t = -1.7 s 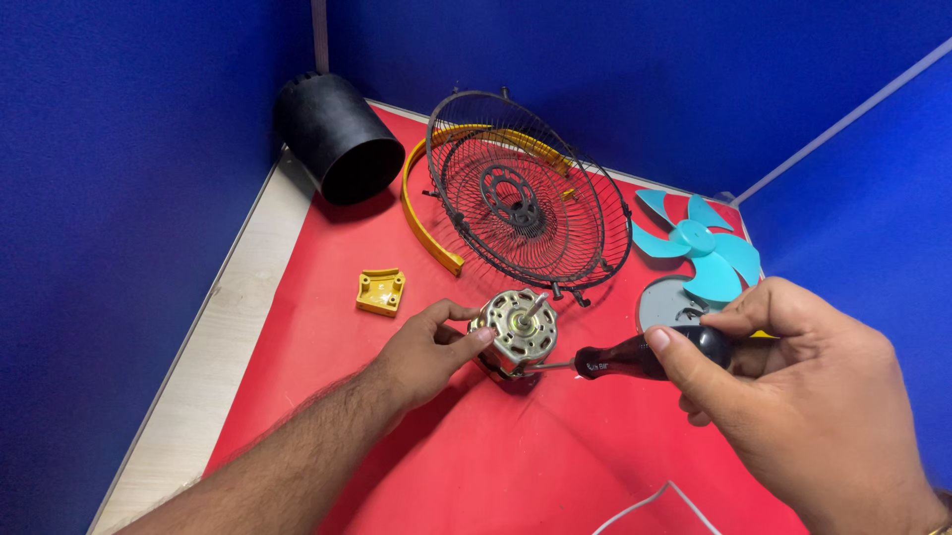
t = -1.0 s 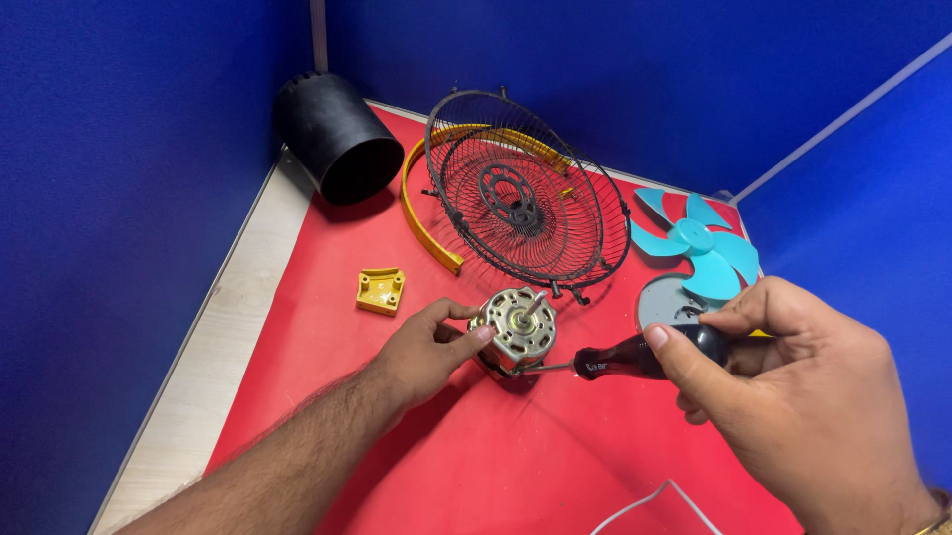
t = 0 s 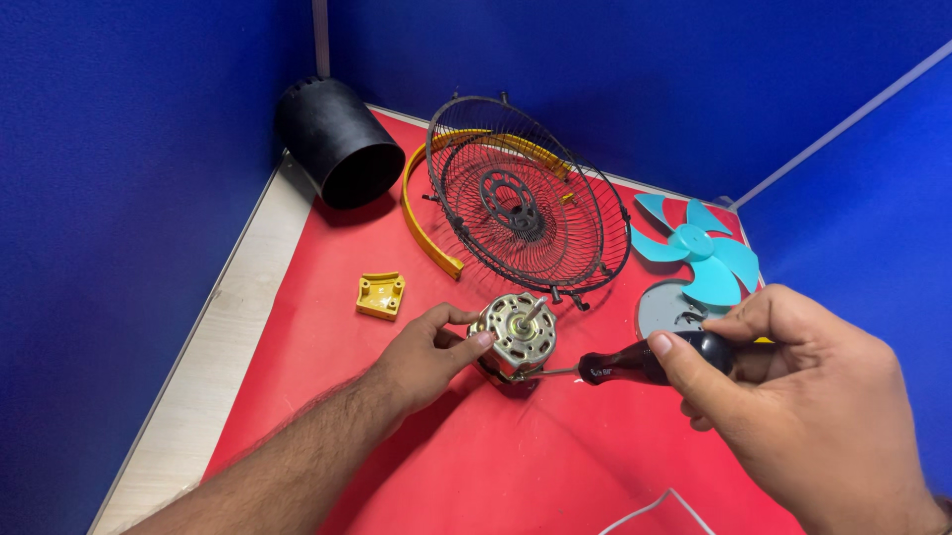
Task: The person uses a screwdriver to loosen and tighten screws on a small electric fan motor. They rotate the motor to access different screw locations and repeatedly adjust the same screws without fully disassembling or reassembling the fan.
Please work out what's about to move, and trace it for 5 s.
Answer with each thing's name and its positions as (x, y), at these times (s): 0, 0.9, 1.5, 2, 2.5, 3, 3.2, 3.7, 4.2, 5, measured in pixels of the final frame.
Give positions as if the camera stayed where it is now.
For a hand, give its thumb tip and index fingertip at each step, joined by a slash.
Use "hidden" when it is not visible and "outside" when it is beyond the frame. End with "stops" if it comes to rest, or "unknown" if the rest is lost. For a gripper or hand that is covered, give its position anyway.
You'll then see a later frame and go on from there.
black-handled screwdriver: (637, 363) (635, 362) (623, 375) (620, 406) (615, 401) (612, 343) (611, 332) (615, 327) (610, 349) (617, 337)
right hand: (669, 346)/(700, 345) (668, 346)/(706, 344) (571, 390)/(588, 372) (569, 407)/(602, 409) (567, 403)/(595, 405) (555, 351)/(576, 352) (587, 323)/(595, 351) (593, 342)/(613, 329) (613, 379)/(601, 343) (629, 352)/(639, 312)

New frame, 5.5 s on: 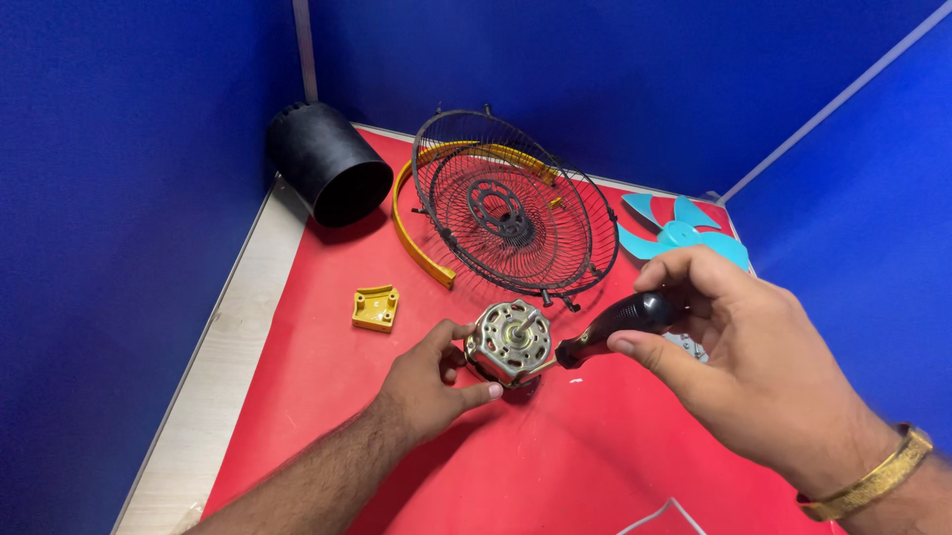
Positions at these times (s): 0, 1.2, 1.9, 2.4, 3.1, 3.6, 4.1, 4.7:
black-handled screwdriver: (602, 331) (592, 334) (576, 343) (589, 352) (588, 337) stops
left hand: (497, 398)/(474, 337) (505, 393)/(519, 322) (500, 376)/(507, 311) (499, 332)/(493, 312) (484, 356)/(505, 313) stops
right hand: (624, 347)/(635, 292) (614, 344)/(613, 287) (589, 352)/(600, 304) (635, 362)/(601, 315) (639, 351)/(604, 298) (639, 349)/(624, 311) (616, 342)/(619, 292) (618, 330)/(615, 296)

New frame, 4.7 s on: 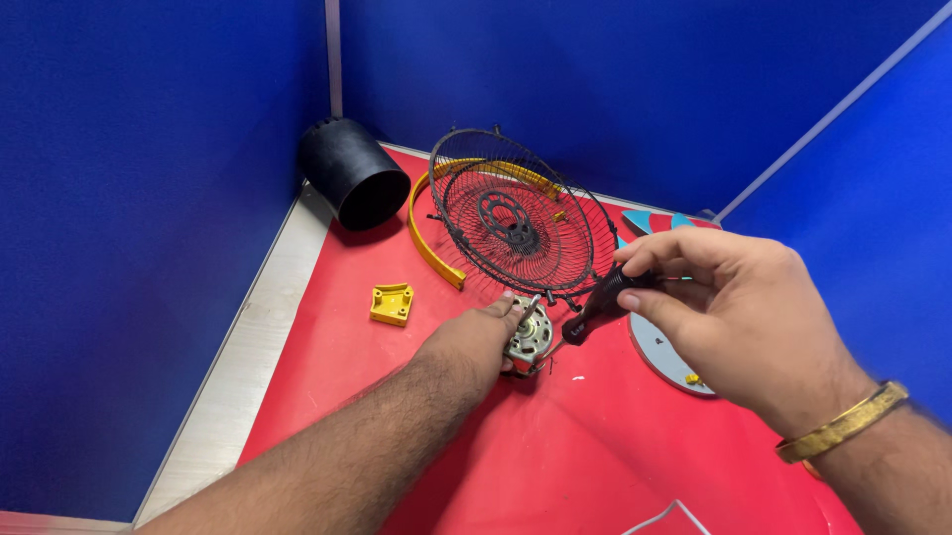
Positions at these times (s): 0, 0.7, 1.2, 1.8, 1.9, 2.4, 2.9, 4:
left hand: (497, 347)/(515, 308) (496, 342)/(517, 308) (492, 347)/(518, 308) (498, 341)/(516, 308) (498, 340)/(517, 308) (498, 339)/(519, 309) (494, 341)/(501, 311) (489, 367)/(517, 319)
right hand: (626, 298)/(623, 271) (634, 308)/(621, 272) (639, 313)/(636, 269) (635, 311)/(606, 276) (642, 304)/(617, 300) (640, 316)/(629, 274) (633, 295)/(636, 259) (636, 314)/(632, 270)

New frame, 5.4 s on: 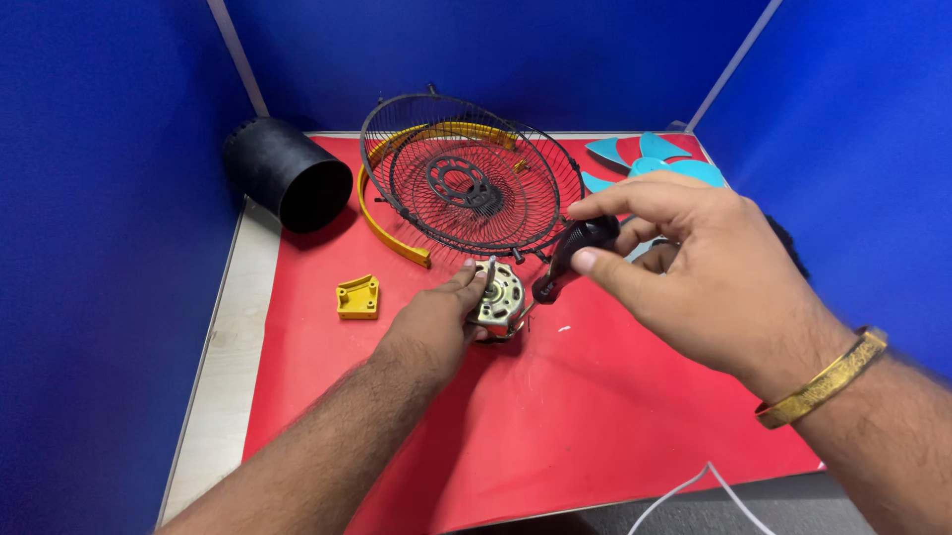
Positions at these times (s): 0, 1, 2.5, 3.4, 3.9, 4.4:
black-handled screwdriver: (564, 260) (556, 256) (546, 246) (552, 241) (552, 243) (542, 246)
right hand: (592, 268)/(581, 222) (577, 253)/(575, 212) (568, 260)/(567, 206) (584, 235)/(573, 184) (574, 260)/(570, 210) (554, 257)/(550, 209)

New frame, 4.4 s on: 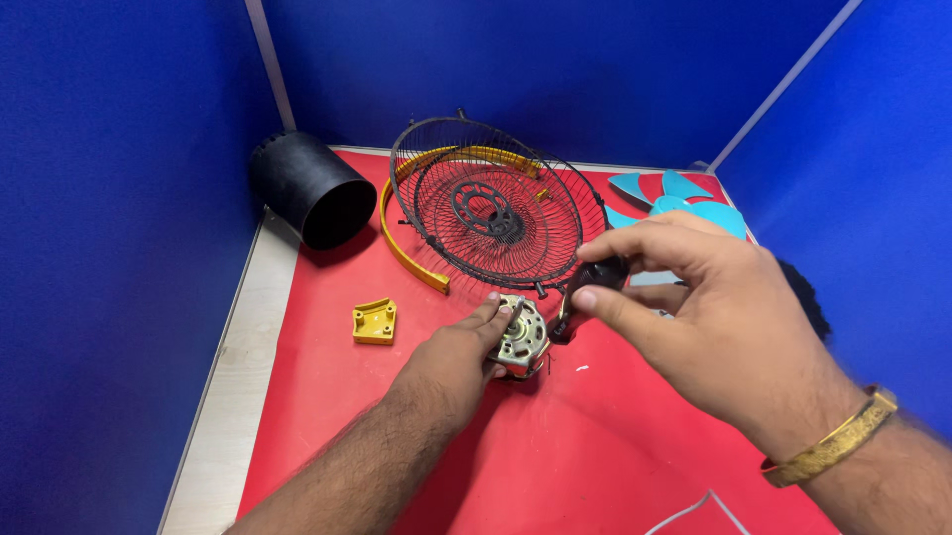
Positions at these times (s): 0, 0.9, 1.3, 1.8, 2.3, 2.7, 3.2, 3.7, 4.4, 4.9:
black-handled screwdriver: (577, 297) (587, 299) (585, 296) (591, 304) (606, 292) (625, 288) (624, 295) (623, 302) (617, 322) (626, 383)
right hand: (589, 310)/(586, 261) (596, 292)/(587, 260) (603, 298)/(596, 253) (613, 294)/(609, 264) (621, 280)/(614, 239) (661, 263)/(650, 225) (655, 270)/(641, 236) (653, 282)/(640, 248) (648, 321)/(639, 276) (651, 410)/(646, 375)

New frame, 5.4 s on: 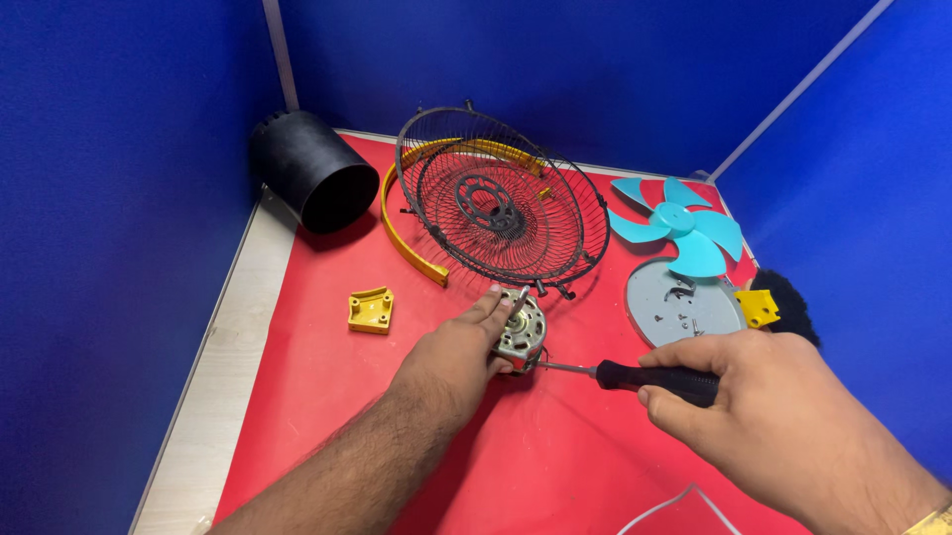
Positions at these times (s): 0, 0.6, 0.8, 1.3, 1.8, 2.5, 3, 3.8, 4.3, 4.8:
black-handled screwdriver: (632, 377) (630, 374) (620, 353) (597, 287) (584, 288) (591, 282) (589, 280) (590, 282) (583, 283) (586, 276)
right hand: (657, 398)/(658, 373) (657, 391)/(659, 372) (621, 361)/(648, 354) (600, 294)/(618, 252) (590, 271)/(602, 241) (648, 258)/(610, 222) (620, 261)/(617, 235) (619, 249)/(629, 237) (613, 264)/(615, 236) (625, 257)/(610, 215)

